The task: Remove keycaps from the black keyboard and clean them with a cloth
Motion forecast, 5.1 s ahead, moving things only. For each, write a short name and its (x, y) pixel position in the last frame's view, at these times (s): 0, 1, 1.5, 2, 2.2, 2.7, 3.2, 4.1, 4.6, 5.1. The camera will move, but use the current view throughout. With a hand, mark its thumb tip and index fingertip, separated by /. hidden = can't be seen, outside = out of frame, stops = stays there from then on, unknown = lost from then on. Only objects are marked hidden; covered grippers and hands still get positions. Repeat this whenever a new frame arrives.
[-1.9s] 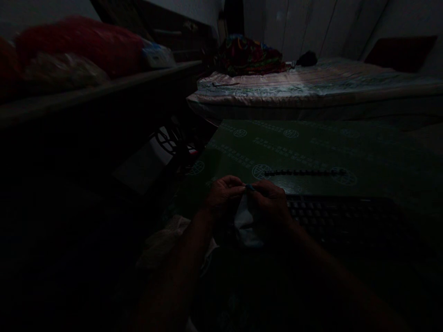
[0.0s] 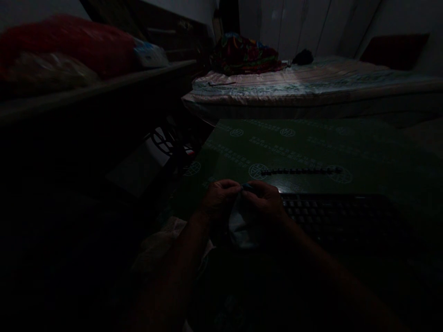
right hand: (243, 193)/(242, 191) (248, 191)/(245, 192) (247, 190)/(244, 190) (246, 191)/(244, 192) (248, 190)/(245, 192) (245, 189)/(245, 189) (248, 189)/(247, 192) (250, 186)/(251, 191) (247, 189)/(245, 190) (245, 190)/(244, 190)

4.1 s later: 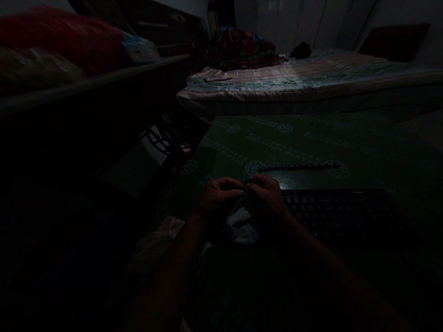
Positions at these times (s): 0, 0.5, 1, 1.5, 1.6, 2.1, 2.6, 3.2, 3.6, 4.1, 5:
black keycap: (245, 189) (241, 186) (239, 185) (238, 186) (238, 186) (238, 186) (238, 187) (238, 189) (238, 190) (240, 193) (235, 186)
left hand: (245, 193)/(241, 187) (242, 189)/(239, 185) (240, 187)/(237, 184) (239, 186)/(236, 184) (239, 186)/(236, 184) (239, 188)/(235, 186) (238, 188)/(235, 187) (237, 192)/(235, 189) (237, 195)/(236, 191) (241, 200)/(238, 194) (235, 188)/(231, 184)
right hand: (246, 184)/(247, 189) (243, 187)/(241, 188) (241, 188)/(240, 188) (237, 193)/(239, 188) (237, 191)/(239, 189) (241, 191)/(239, 191) (239, 193)/(238, 190) (240, 194)/(240, 192) (239, 193)/(242, 193) (238, 192)/(241, 193) (241, 194)/(237, 187)

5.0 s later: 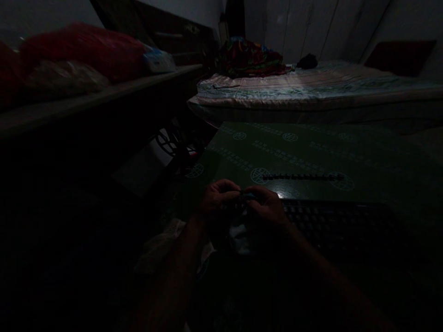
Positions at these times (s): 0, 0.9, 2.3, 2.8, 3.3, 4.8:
light blue cloth: (244, 232) hidden (236, 257) stops
black keycap: (242, 193) (239, 192) (240, 194) (250, 199) stops
left hand: (241, 195)/(237, 190) (240, 192)/(237, 188) (242, 190)/(241, 189) (249, 199)/(248, 197) stops
right hand: (247, 201)/(243, 194) (211, 269)/(213, 259) (258, 199)/(254, 198) (257, 203)/(254, 206) (256, 203)/(252, 204) (255, 202)/(257, 208)

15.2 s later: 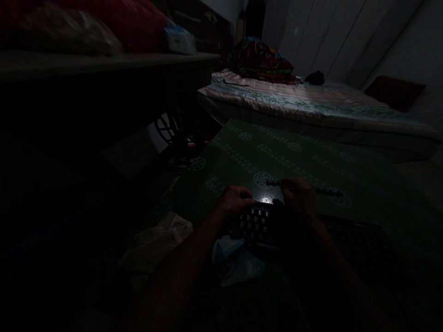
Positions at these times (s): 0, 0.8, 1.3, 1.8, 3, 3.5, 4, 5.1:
light blue cloth: (236, 261) (236, 261) (236, 261) (223, 255) (250, 204) (249, 199) (245, 204) (248, 210)
black keycap: (269, 183) (259, 188) (252, 192) (249, 193) hidden hidden hidden hidden
left hand: (255, 202)/(253, 201) (253, 201)/(254, 202) (251, 195)/(252, 194) (249, 194)/(246, 189) unknown
right hand: (282, 184)/(279, 183) (270, 182)/(270, 184) (252, 197)/(249, 195) (228, 274)/(227, 249) (253, 199)/(250, 191) (255, 191)/(253, 186) (251, 192)/(246, 186) (254, 193)/(249, 191)

